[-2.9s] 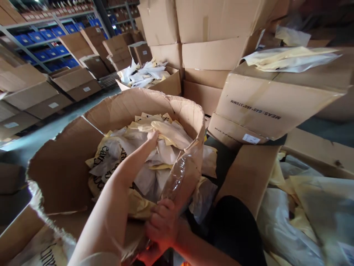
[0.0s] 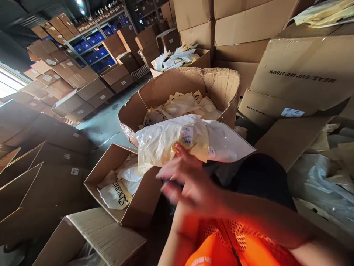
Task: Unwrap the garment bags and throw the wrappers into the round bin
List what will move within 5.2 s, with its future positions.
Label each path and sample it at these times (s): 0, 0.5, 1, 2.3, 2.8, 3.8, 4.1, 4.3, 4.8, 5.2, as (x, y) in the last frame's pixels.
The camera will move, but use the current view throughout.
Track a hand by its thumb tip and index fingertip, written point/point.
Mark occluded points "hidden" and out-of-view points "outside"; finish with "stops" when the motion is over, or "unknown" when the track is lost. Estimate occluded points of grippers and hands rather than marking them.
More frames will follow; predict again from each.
round cardboard bin: (180, 111) (180, 111) (180, 111) (180, 111) (185, 107) (183, 108) (192, 109) (196, 117) (226, 123) (193, 96)
white and yellow garment bag: (169, 142) (168, 133) (93, 158) hidden hidden hidden hidden hidden hidden hidden
white and yellow garment bag: (224, 144) (213, 149) (197, 154) hidden (123, 178) stops
crumpled white and yellow garment bag: hidden hidden hidden hidden hidden hidden (203, 104) (195, 98) (184, 93) (162, 141)
left hand: (176, 145)/(187, 137) (181, 145)/(177, 143) (178, 144)/(179, 151) unknown
right hand: (166, 188)/(160, 178) (171, 114)/(176, 114) (90, 114)/(96, 123) unknown

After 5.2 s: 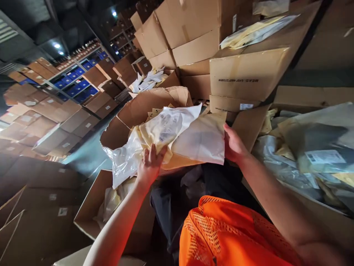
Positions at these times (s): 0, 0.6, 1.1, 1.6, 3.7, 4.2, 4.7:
white and yellow garment bag: (202, 140) (208, 152) (200, 154) (196, 153) (187, 130) (218, 122) (275, 107)
crumpled white and yellow garment bag: (130, 154) (132, 155) (129, 154) (133, 154) (133, 153) (138, 153) (136, 153)
left hand: (154, 156)/(164, 147) (162, 158)/(169, 149) (163, 157)/(173, 147) (161, 153)/(177, 146) (161, 153)/(171, 145) stops
right hand: (221, 123)/(212, 130) (220, 130)/(226, 123) (187, 127)/(189, 131) (195, 115)/(184, 118) (181, 124)/(183, 109) unknown

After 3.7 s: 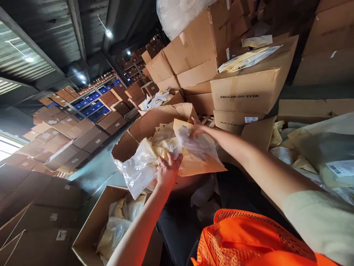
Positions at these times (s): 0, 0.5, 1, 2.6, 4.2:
white and yellow garment bag: (195, 142) (224, 133) (276, 116) hidden hidden
white and yellow garment bag: (199, 166) (200, 172) (201, 161) outside hidden
white and yellow garment bag: hidden hidden hidden (200, 158) (138, 107)
crumpled white and yellow garment bag: (145, 163) (149, 162) (148, 162) (151, 156) (150, 161)

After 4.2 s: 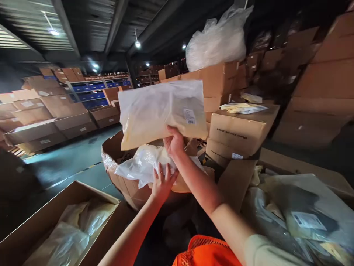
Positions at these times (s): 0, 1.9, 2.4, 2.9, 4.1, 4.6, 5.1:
crumpled white and yellow garment bag: (145, 164) (156, 161) (170, 160) (183, 157) (187, 123) (82, 195) (72, 238)
white and yellow garment bag: (191, 177) (191, 183) (199, 181) (191, 186) (180, 183) (184, 173) (178, 174)
left hand: (171, 177)/(176, 169) (174, 178)/(178, 171) (174, 179)/(184, 173) (169, 181)/(182, 174) (168, 185)/(174, 173) (178, 184)/(175, 172) (171, 184)/(175, 172)

